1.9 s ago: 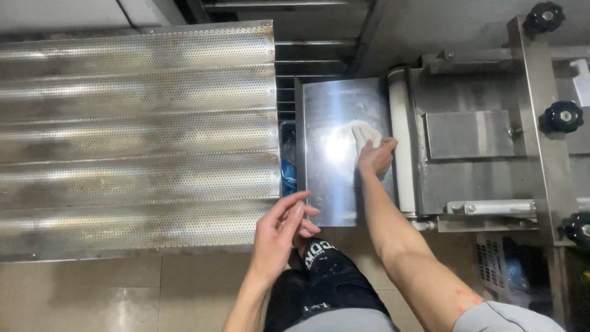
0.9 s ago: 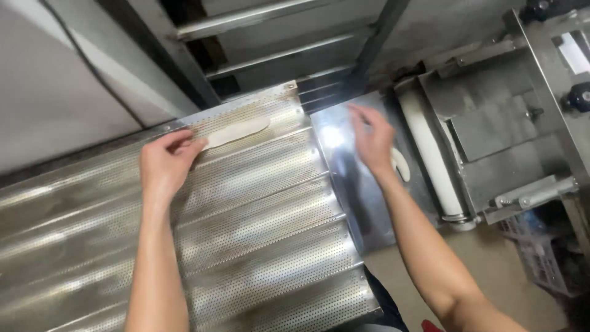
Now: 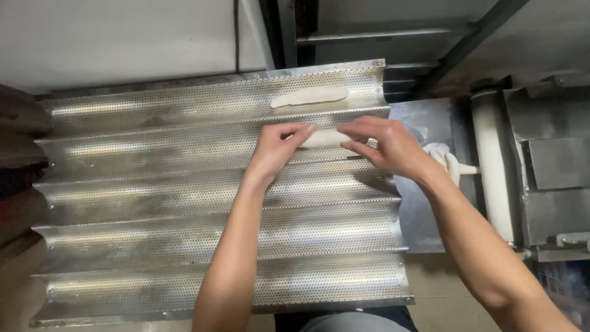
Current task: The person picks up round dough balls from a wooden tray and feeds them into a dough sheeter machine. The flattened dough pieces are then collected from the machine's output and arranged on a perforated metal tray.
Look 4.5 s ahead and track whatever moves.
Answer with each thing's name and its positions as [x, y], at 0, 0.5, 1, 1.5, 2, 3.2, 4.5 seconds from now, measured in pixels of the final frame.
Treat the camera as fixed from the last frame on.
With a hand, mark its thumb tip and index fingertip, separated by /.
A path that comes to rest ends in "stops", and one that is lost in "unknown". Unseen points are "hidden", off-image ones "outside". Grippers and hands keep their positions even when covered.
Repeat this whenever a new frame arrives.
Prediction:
elongated dough piece: hidden [470, 182] [474, 172] [339, 185] [344, 181] [330, 178] [330, 178]
elongated dough piece: hidden hidden hidden [465, 199] [453, 172] [359, 226] [337, 224]
elongated dough piece: hidden hidden hidden hidden [470, 170] [456, 162] [362, 280]
left hand: [317, 131]/[317, 127] [307, 129]/[301, 128] [420, 169]/[417, 164] [337, 179]/[333, 174] [325, 173]/[317, 169] [334, 211]/[321, 211] [350, 255]/[331, 242]
right hand: [347, 145]/[339, 132] [470, 196]/[478, 190] [467, 174]/[489, 163] [362, 194]/[360, 180] [452, 185]/[460, 177] [467, 170]/[464, 163] [444, 180]/[457, 173]

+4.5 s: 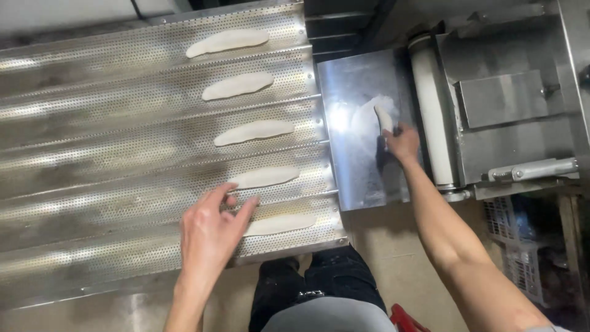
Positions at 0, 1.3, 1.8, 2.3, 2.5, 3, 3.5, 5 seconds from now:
elongated dough piece: [277, 224] [255, 219] [255, 219] hidden hidden hidden hidden hidden
elongated dough piece: [384, 122] [5, 28] [140, 81] hidden hidden hidden hidden hidden
left hand: [258, 199]/[241, 188] [80, 41]/[84, 49] [560, 173]/[552, 155] outside outside outside outside outside
right hand: [382, 131]/[394, 124] [140, 44]/[126, 18] outside outside outside outside unknown

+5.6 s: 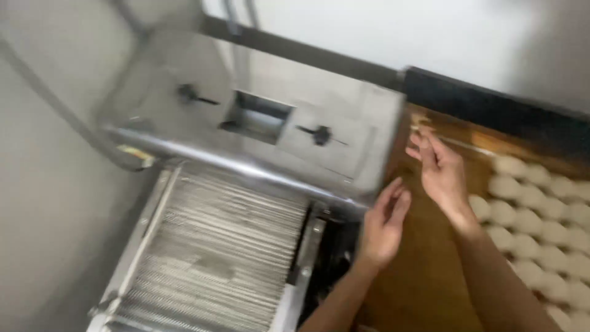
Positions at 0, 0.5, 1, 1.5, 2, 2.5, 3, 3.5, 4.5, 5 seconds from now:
round dough ball: hidden [471, 215] [395, 223] [301, 233] [290, 180] [276, 147] hidden hidden hidden hidden
round dough ball: [475, 239] [475, 239] [473, 246] [293, 201] [268, 134] hidden hidden hidden hidden hidden
round dough ball: hidden outside [506, 205] [284, 123] hidden hidden hidden hidden hidden hidden
left hand: [401, 197]/[394, 181] [477, 223]/[464, 206] [479, 263]/[470, 240] [294, 200]/[294, 185] [250, 151]/[262, 139] [232, 151]/[257, 121] [240, 246]/[263, 213] outside unknown
right hand: [423, 141]/[419, 127] outside outside [281, 129]/[284, 103] [261, 143]/[260, 117] [267, 158]/[264, 131] [363, 139]/[367, 122] outside outside outside

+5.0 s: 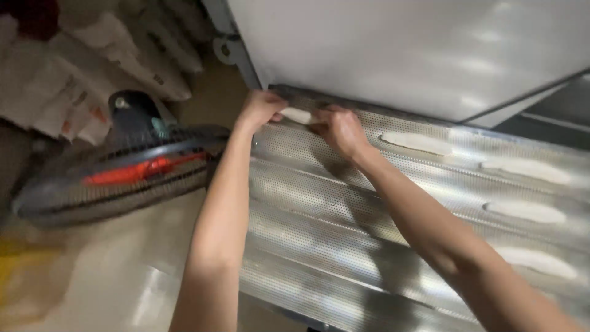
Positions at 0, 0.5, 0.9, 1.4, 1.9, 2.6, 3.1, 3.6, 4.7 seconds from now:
elongated dough piece: hidden outside outside [509, 232] [401, 182] [422, 182] stops
elongated dough piece: hidden hidden hidden outside outside outside [505, 275] [422, 230] [420, 224]
elongated dough piece: hidden hidden hidden outside outside outside outside hidden [427, 278]
left hand: [291, 105]/[288, 105] [335, 148]/[334, 141] [568, 245]/[565, 234] [514, 220]/[502, 211] [389, 168]/[373, 164] outside [480, 258]/[470, 242] [391, 219]/[375, 202] [437, 281]/[430, 268]
right hand: [314, 128]/[314, 114] outside outside [546, 237]/[523, 232] outside outside [506, 282]/[503, 255] outside [471, 305]/[467, 293]

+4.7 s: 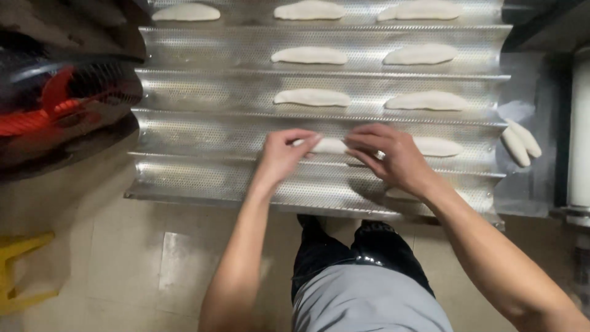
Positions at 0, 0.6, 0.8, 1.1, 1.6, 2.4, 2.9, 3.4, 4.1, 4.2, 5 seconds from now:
elongated dough piece: [327, 146] [316, 142] [308, 138] [308, 138] [308, 138] [308, 138] [308, 138] [308, 138] [308, 138] hidden hidden
elongated dough piece: [525, 137] [525, 137] [521, 133] [585, 114] [326, 189] [310, 181] [310, 181] [310, 181] [310, 181] hidden hidden
elongated dough piece: [514, 146] [514, 146] [514, 146] [514, 146] [514, 146] [509, 138] [380, 55] [155, 34] [300, 89] hidden hidden
left hand: [321, 138]/[320, 131] [313, 131]/[309, 130] [395, 127]/[388, 126] [508, 121]/[500, 113] [321, 180]/[321, 172] [401, 147]/[396, 136] [378, 49]/[375, 38] [178, 38]/[174, 37] outside outside outside
right hand: [352, 150]/[347, 140] [535, 137]/[542, 131] [511, 143]/[520, 141] [556, 120]/[569, 106] [351, 199]/[345, 180] [510, 151]/[509, 144] [425, 71]/[407, 78] [211, 54]/[214, 49] outside outside outside

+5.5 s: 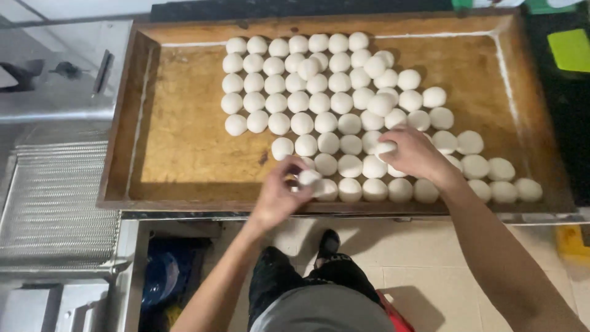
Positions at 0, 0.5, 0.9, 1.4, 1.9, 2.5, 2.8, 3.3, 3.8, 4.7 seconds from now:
round dough ball: [310, 179] [199, 170] [108, 162] [22, 145] [39, 113] [5, 80] hidden hidden hidden hidden
round dough ball: [385, 148] [448, 113] [172, 95] [1, 81] hidden hidden hidden hidden hidden hidden
round dough ball: [282, 148] [290, 156] [109, 136] [14, 124] hidden hidden hidden hidden hidden hidden
round dough ball: [232, 64] [232, 64] [232, 64] hidden hidden hidden hidden [229, 64] [159, 85] [12, 128]
round dough ball: [470, 142] hidden hidden hidden hidden hidden hidden [429, 111] [465, 91] hidden
round dough ball: [236, 124] [236, 124] [236, 124] [236, 124] [236, 124] [236, 124] [236, 124] [236, 124] [230, 124] [7, 107]
left hand: [313, 185]/[304, 168] [296, 162]/[288, 154] [97, 133]/[104, 126] outside/[19, 116] outside/[38, 101] outside/[22, 110] [107, 84]/[126, 82] [238, 74]/[226, 64] [231, 111]/[215, 122] outside/[22, 105]
right hand: [385, 156]/[380, 140] [454, 119]/[438, 105] [180, 87]/[175, 82] [13, 77]/[3, 65] outside [11, 72]/[7, 56] [143, 45]/[136, 32] [426, 97]/[445, 93] [460, 91]/[451, 99] outside/[5, 71]

